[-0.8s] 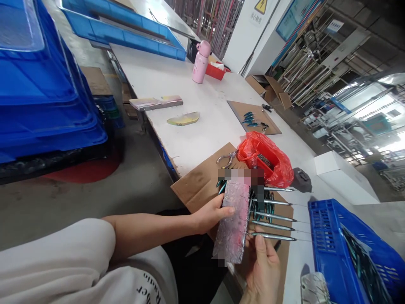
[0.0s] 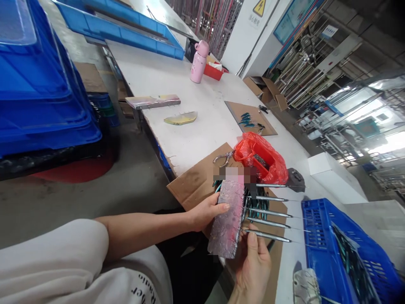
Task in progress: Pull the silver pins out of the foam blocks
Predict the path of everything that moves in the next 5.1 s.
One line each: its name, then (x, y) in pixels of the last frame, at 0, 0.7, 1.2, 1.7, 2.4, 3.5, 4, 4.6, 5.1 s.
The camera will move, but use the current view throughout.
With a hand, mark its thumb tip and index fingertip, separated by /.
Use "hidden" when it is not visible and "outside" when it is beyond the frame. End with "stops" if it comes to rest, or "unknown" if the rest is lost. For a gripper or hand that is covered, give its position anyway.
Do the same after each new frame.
silver and teal pin: (269, 236) (270, 245) (288, 273) (253, 241) (253, 239) (262, 245) (264, 242) (266, 245) (266, 239)
right hand: (253, 233)/(254, 225) (270, 250)/(275, 250) (280, 271)/(283, 263) (255, 244)/(255, 233) (253, 243)/(252, 234) (257, 246)/(262, 234) (255, 243)/(261, 234) (254, 244)/(262, 235) (255, 241)/(254, 230)

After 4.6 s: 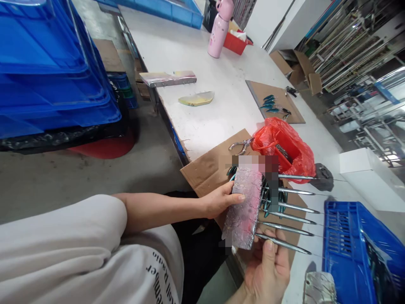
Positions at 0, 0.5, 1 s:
right hand: (270, 241)/(279, 233) (271, 238)/(269, 225) (261, 232)/(258, 219)

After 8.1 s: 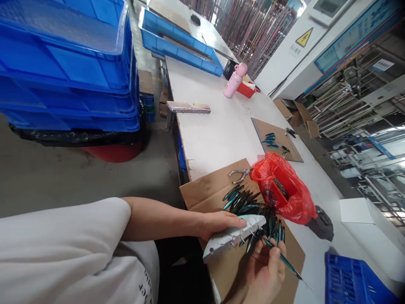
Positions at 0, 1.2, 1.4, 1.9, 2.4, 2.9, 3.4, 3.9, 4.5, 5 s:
yellow and white curved foam block: (234, 235) (245, 253) (247, 267) (226, 277) (232, 257) (230, 256) stops
silver and teal pin: (283, 258) outside outside (291, 303) (286, 284) (275, 289) (271, 288) (266, 282) (272, 295) (274, 293)
left hand: (248, 225)/(244, 230) (248, 250)/(252, 235) (237, 282)/(251, 267) (234, 282)/(246, 264) (247, 253)/(247, 244) (246, 257)/(245, 240) (244, 256)/(247, 238) (244, 259)/(247, 238) (245, 263)/(247, 240) (244, 258)/(246, 238)
right hand: (275, 249)/(280, 244) (265, 297)/(271, 283) (295, 302)/(292, 291) (287, 281)/(294, 274) (273, 275)/(282, 266) (267, 279)/(277, 272) (261, 277)/(271, 270) (260, 275)/(268, 267) (261, 282)/(274, 273) (259, 278)/(270, 270)

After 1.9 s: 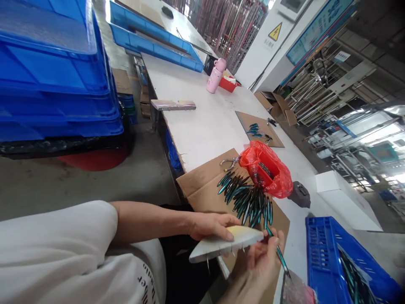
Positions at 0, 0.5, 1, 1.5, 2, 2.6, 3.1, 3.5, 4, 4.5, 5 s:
yellow and white curved foam block: (227, 241) (230, 228) (228, 227) (227, 228) (227, 228) (228, 229) (227, 227) (226, 226) (226, 221) (228, 220) (229, 223)
silver and teal pin: (278, 252) (273, 238) (266, 244) (262, 244) (259, 241) (264, 248) (265, 246) (266, 241) (262, 223) (260, 221) (262, 228)
left hand: (233, 241)/(241, 230) (242, 221)/(241, 216) (241, 224)/(239, 214) (240, 224)/(241, 212) (240, 226)/(240, 212) (241, 228)/(241, 214) (239, 224)/(240, 212) (239, 222)/(240, 210) (237, 211)/(238, 206) (239, 217)/(237, 204) (239, 223)/(239, 207)
right hand: (274, 236)/(279, 231) (263, 234)/(270, 227) (259, 238)/(266, 232) (255, 238)/(262, 232) (254, 238)/(259, 230) (254, 241)/(264, 234) (252, 238)/(261, 231) (252, 231)/(259, 226) (267, 222)/(271, 221) unknown

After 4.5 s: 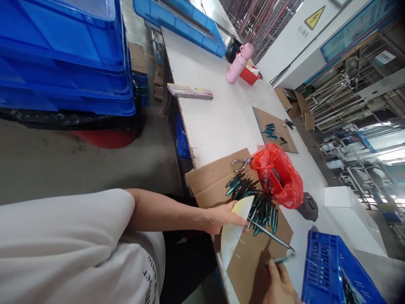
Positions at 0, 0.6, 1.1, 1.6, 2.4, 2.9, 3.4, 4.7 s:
silver and teal pin: (271, 235) (271, 243) (271, 245) (269, 246) (273, 237) (270, 223) (270, 223) (270, 232)
silver and teal pin: hidden (264, 253) (262, 253) (269, 262) (271, 252) (271, 236) (268, 232) (268, 242)
left hand: (249, 227)/(246, 210) (248, 233)/(247, 213) (247, 235)/(246, 213) (247, 237)/(247, 215) (248, 226)/(250, 218) (245, 213)/(245, 208) (246, 225)/(248, 210) (244, 231)/(248, 215)

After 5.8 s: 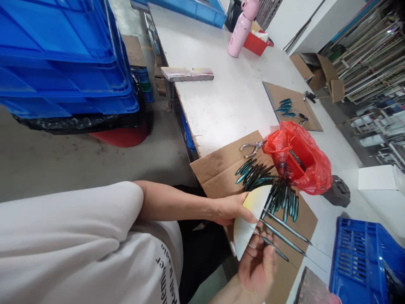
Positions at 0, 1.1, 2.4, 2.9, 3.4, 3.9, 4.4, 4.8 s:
yellow and white curved foam block: (249, 219) (249, 219) (250, 213) (252, 206) (254, 209) (256, 209) (256, 211) (257, 213)
silver and teal pin: (289, 228) (289, 229) (299, 225) (286, 200) (290, 205) (292, 209) (293, 211) (294, 214)
silver and teal pin: (285, 239) (284, 240) (295, 237) (287, 212) (290, 216) (291, 220) (291, 222) (292, 226)
silver and teal pin: (275, 248) (275, 249) (290, 254) (292, 227) (294, 230) (294, 234) (294, 236) (294, 240)
left hand: (258, 226)/(263, 203) (258, 227)/(262, 203) (260, 218)/(264, 210) (258, 214)/(261, 199) (258, 218)/(262, 205) (259, 219)/(265, 212) (260, 219)/(264, 212) (260, 222)/(267, 209)
right hand: (270, 245)/(273, 238) (270, 247)/(274, 241) (279, 252)/(285, 242) (282, 215)/(288, 215) unknown

